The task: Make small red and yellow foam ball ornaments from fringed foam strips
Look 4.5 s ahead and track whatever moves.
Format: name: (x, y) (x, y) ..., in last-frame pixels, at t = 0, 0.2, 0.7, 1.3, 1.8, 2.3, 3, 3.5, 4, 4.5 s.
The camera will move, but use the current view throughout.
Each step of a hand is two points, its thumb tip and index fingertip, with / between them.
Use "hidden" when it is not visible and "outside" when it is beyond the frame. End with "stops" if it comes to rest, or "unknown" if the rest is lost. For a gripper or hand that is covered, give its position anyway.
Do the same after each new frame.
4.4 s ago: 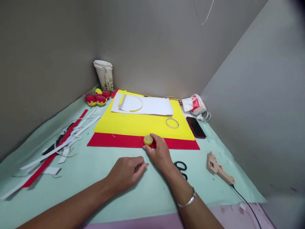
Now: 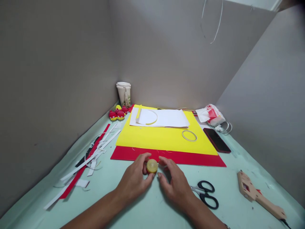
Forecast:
yellow coiled foam dome: (152, 166) (149, 160) (148, 159) (150, 166) (149, 167) (149, 165) (151, 166) (151, 164) (148, 157) (147, 156)
red strip with white backing: (93, 156) (93, 156) (93, 156) (93, 156) (90, 159) (88, 161) (88, 159) (92, 128) (135, 124) (144, 134)
left hand: (152, 172)/(151, 156) (150, 167)/(147, 153) (149, 166)/(147, 153) (150, 170)/(151, 160) (148, 170)/(150, 160) (149, 169)/(149, 157) (150, 172)/(151, 159) (151, 170)/(150, 156) (154, 162)/(148, 152) (152, 160)/(146, 150)
right hand: (163, 174)/(159, 159) (164, 172)/(160, 160) (165, 170)/(160, 161) (161, 166)/(158, 158) (112, 141)/(112, 143) (113, 137)/(112, 139) (113, 135)/(112, 138) (125, 129)/(123, 132) (143, 130)/(142, 130) (155, 141)/(154, 140)

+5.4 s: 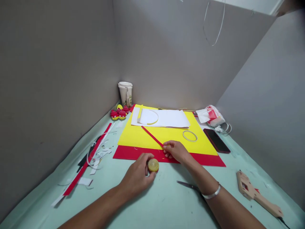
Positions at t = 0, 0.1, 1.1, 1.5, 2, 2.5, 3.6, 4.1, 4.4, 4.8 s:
yellow coiled foam dome: (153, 165) (153, 165) (142, 150) (149, 157) (153, 165) (153, 166) (157, 175) stops
red coiled foam dome: hidden hidden hidden hidden (155, 170) hidden (159, 183) stops
red strip with white backing: (153, 137) (154, 137) (162, 135) (165, 133) (142, 125) (146, 126) (150, 127) stops
left hand: (153, 172)/(154, 159) (154, 171)/(154, 159) (146, 154)/(140, 145) (153, 163)/(148, 152) (154, 171)/(154, 159) (154, 174)/(155, 162) (156, 185)/(160, 171) (156, 185)/(160, 170) (157, 183)/(159, 169) (158, 183)/(160, 169)
right hand: (164, 148)/(163, 146) (166, 147)/(164, 146) (172, 146)/(171, 144) (174, 141)/(170, 138) (157, 127)/(153, 126) (157, 130)/(155, 127) (142, 143)/(144, 143) (140, 137)/(141, 141) (168, 140)/(167, 141) (173, 150)/(172, 152)

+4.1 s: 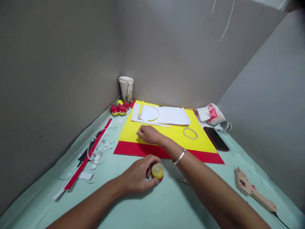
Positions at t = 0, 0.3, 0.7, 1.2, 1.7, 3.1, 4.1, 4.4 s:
yellow coiled foam dome: (157, 171) (158, 170) (158, 169) (158, 170) (158, 170) (127, 136) (126, 136) (132, 139)
red coiled foam dome: (160, 178) (161, 177) (161, 177) (161, 177) (161, 176) (134, 136) (133, 135) (138, 139)
left hand: (156, 181)/(160, 167) (158, 179)/(160, 166) (159, 179)/(160, 165) (159, 179)/(160, 165) (158, 178)/(161, 165) (134, 140)/(123, 132) (133, 139)/(123, 132) (139, 143)/(129, 135)
right hand: (141, 134)/(142, 137) (169, 137)/(168, 139) (173, 147)/(172, 149) (173, 148)/(172, 151) (170, 146)/(168, 150) (130, 156)/(124, 152) (149, 177)/(144, 164) (141, 196)/(133, 185)

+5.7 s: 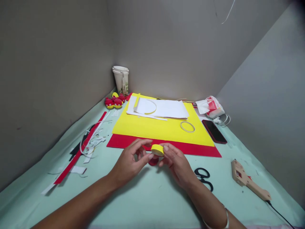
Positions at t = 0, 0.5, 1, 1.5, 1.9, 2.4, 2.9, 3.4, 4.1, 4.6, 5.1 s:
yellow coiled foam dome: (157, 150) (154, 151) (155, 153) (154, 154) (155, 154) (155, 154) (154, 155) (155, 151) (152, 159) (153, 158) (153, 156)
left hand: (152, 153)/(152, 143) (153, 151)/(153, 151) (155, 155)/(156, 154) (156, 157)/(158, 153) (155, 157)/(157, 154) (154, 158)/(155, 155) (154, 157)/(155, 155) (155, 156)/(155, 151) (144, 160)/(152, 151) stops
right hand: (164, 146)/(157, 148) (157, 154)/(157, 149) (156, 155)/(156, 152) (155, 157)/(156, 153) (155, 158)/(156, 154) (155, 159)/(156, 155) (155, 159)/(156, 156) (155, 155)/(157, 152) (160, 163)/(156, 155) (161, 163)/(157, 154) (161, 160)/(157, 152)

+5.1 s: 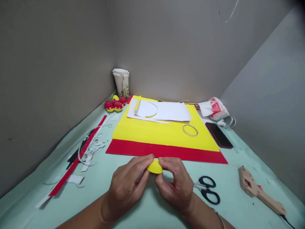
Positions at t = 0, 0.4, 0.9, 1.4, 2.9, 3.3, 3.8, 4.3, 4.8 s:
yellow coiled foam dome: (155, 166) (154, 164) (153, 161) (154, 162) (152, 159) (152, 161) stops
left hand: (147, 170)/(155, 161) (146, 167)/(153, 157) (146, 164)/(152, 155) (146, 165)/(153, 156) (146, 163)/(150, 153) (146, 165)/(152, 154) stops
right hand: (163, 170)/(159, 163) (160, 168)/(159, 161) (160, 167)/(157, 160) (159, 167)/(157, 164) (158, 165)/(158, 157) (159, 166)/(156, 163) (158, 165)/(158, 163) (157, 167)/(154, 161) (158, 168)/(155, 165)

